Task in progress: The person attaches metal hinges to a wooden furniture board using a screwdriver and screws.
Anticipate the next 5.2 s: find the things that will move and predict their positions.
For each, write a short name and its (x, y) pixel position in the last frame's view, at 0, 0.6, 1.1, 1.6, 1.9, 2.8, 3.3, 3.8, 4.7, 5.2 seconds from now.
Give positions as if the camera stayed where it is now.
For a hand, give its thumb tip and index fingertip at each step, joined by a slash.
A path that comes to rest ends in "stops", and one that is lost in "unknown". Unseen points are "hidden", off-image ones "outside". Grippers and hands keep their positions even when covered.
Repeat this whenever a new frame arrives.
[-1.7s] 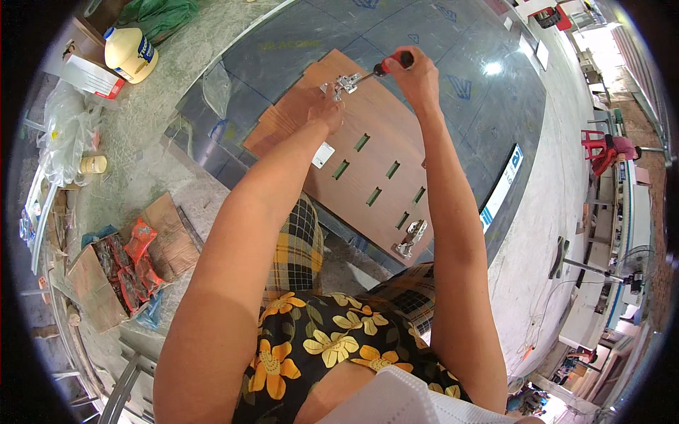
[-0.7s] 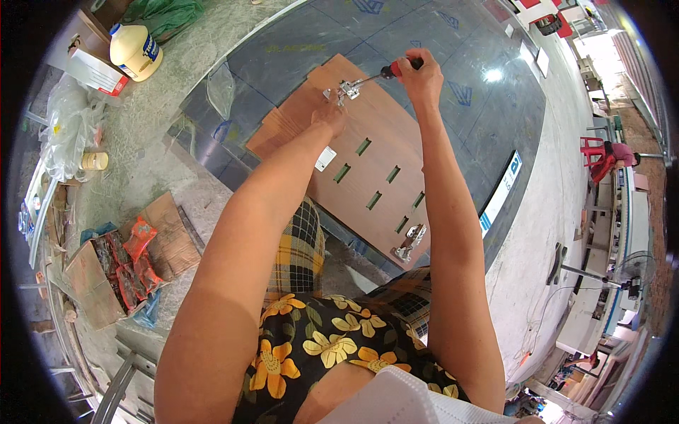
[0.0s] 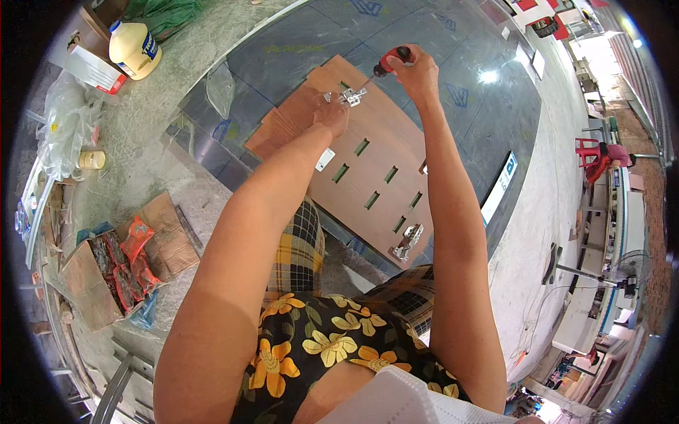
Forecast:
red and black screwdriver: (385, 65) (382, 65) (383, 65) (379, 64) (380, 65) (464, 152) (458, 201) (456, 197) (446, 205) (442, 209)
left hand: (341, 110)/(338, 104) (341, 112)/(341, 103) (341, 104)/(338, 83) (339, 99)/(337, 91) (339, 98)/(335, 92) (338, 93)/(331, 68) (379, 138)/(389, 122) (351, 146)/(363, 134) (381, 200)/(395, 183) (365, 201)/(377, 183)
right hand: (389, 58)/(395, 54) (387, 62)/(394, 55) (387, 64)/(394, 57) (385, 63)/(392, 52) (385, 64)/(392, 50) (478, 152)/(484, 145) (465, 201)/(472, 195) (458, 199)/(466, 194) (444, 207)/(447, 202) (442, 208)/(445, 203)

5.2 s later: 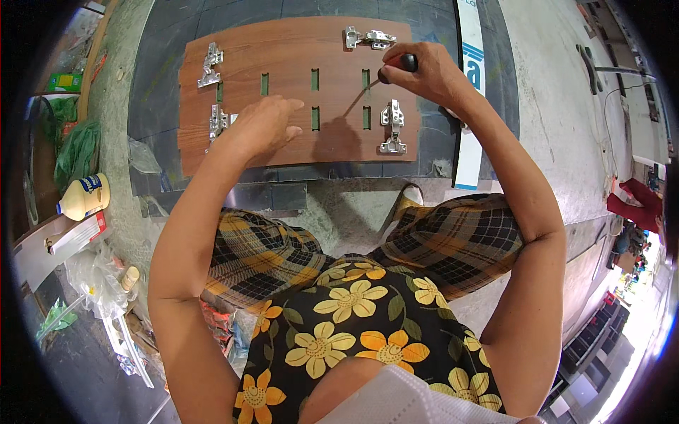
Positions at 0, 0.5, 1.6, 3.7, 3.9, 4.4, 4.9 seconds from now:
red and black screwdriver: (389, 71) (436, 47) (444, 96) (407, 100) stops
silver cabinet hinge: (393, 127) (393, 127) (396, 126) (365, 126) stops
left hand: (295, 132)/(297, 104) (306, 130)/(310, 106) (394, 144)/(393, 100) (365, 138)/(358, 104) stops
right hand: (386, 70)/(390, 61) (436, 41)/(437, 38) (446, 96)/(449, 89) (404, 102)/(404, 89) (409, 122)/(397, 100) (411, 110)/(414, 94) (405, 109)/(405, 97)

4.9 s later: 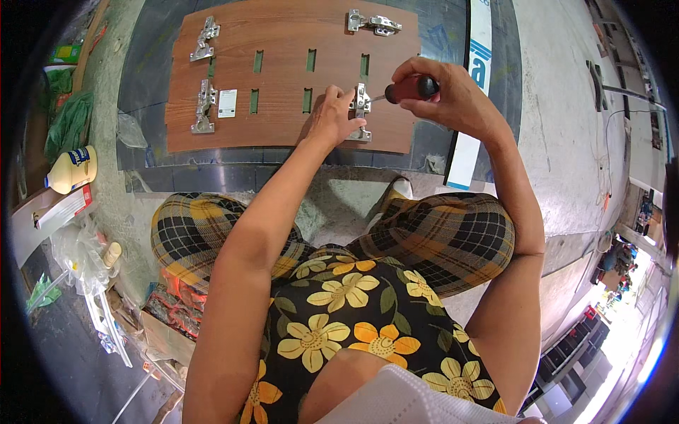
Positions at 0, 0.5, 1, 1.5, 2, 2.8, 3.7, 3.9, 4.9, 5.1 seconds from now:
red and black screwdriver: (401, 91) (410, 77) (389, 83) (383, 85) (383, 82) (383, 86) (395, 78) (392, 82) outside outside
right hand: (402, 98)/(403, 84) (411, 75)/(421, 58) (387, 87)/(393, 72) (389, 98)/(382, 74) (386, 90)/(388, 71) (382, 92)/(390, 73) (392, 81)/(405, 64) (395, 84)/(407, 71) outside outside

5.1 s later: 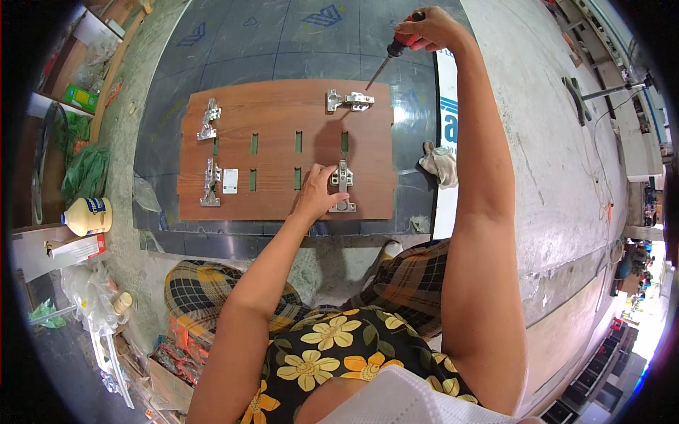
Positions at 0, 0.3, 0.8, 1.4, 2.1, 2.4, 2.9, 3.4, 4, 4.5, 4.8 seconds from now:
red and black screwdriver: (400, 42) (391, 43) (396, 47) (391, 48) (381, 62) (378, 65) (373, 69) (381, 70) (377, 65) (372, 67) (369, 69)
silver cabinet hinge: (350, 101) (350, 101) (350, 101) (350, 101) (350, 101) (350, 101) (350, 101) (350, 115) (348, 107) (342, 106) (338, 107)
left hand: (346, 197)/(336, 167) (344, 198)/(334, 169) (344, 198)/(335, 169) (344, 198)/(335, 169) (344, 197)/(335, 169) (344, 198)/(334, 168) (343, 197)/(335, 168) (344, 196)/(334, 168) (345, 122)/(343, 93) (332, 107)/(341, 98) (331, 106)/(338, 98)
right hand: (395, 29)/(409, 26) (390, 28)/(398, 36) (391, 32)/(400, 37) (388, 36)/(393, 44) (377, 50)/(380, 56) (373, 55)/(376, 60) (370, 56)/(377, 65) (373, 59)/(382, 61) (368, 49)/(377, 59) (365, 59)/(372, 60) (362, 57)/(368, 60)

